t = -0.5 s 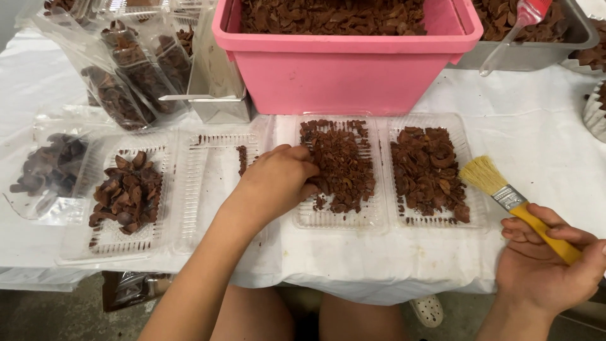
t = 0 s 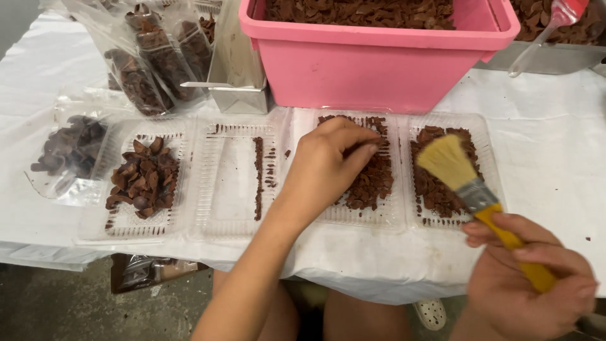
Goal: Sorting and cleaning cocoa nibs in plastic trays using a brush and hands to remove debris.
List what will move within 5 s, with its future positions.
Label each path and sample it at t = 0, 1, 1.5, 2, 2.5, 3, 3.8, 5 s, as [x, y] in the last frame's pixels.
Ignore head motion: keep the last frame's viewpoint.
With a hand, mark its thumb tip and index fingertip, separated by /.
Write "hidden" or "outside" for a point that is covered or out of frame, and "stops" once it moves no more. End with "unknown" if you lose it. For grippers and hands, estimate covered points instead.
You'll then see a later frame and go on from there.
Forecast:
yellow-handled brush: [492, 216] [511, 213] [557, 225] [553, 229] [482, 214] [451, 210] [551, 219] [510, 230]
small brown cocoa piece: [381, 142] [224, 125] hidden hidden hidden hidden hidden hidden
small brown cocoa piece: hidden hidden hidden hidden [376, 151] [359, 149] [133, 178] hidden
left hand: [374, 147]/[378, 136] [220, 130]/[223, 120] [236, 169]/[225, 142] [341, 179]/[363, 171] [375, 162]/[374, 140] [354, 151]/[363, 139] [132, 189]/[130, 174] [332, 182]/[350, 182]
right hand: [584, 282]/[523, 253] [563, 253]/[520, 235] outside/[571, 242] [605, 261]/[563, 248] [555, 265]/[495, 244] [532, 291]/[467, 257] outside/[566, 239] [572, 280]/[522, 256]

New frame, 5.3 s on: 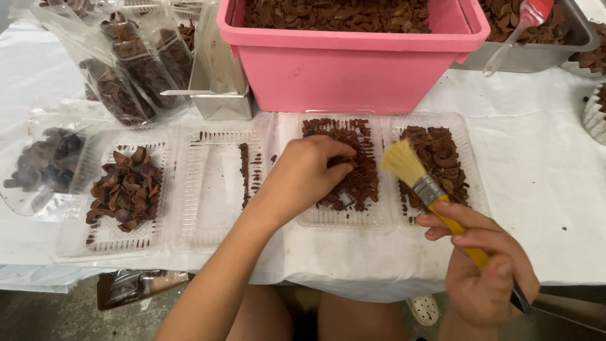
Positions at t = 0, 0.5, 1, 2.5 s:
yellow-handled brush: [447, 214] [406, 218] [455, 212] [395, 217]
small brown cocoa piece: [353, 161] [348, 152] [252, 135] hidden
left hand: [349, 168]/[354, 154] [343, 162]/[359, 146] [245, 145]/[254, 127] [333, 164]/[343, 151]
right hand: [506, 262]/[457, 243] [456, 276]/[409, 254] [503, 253]/[460, 236] [428, 240]/[394, 236]

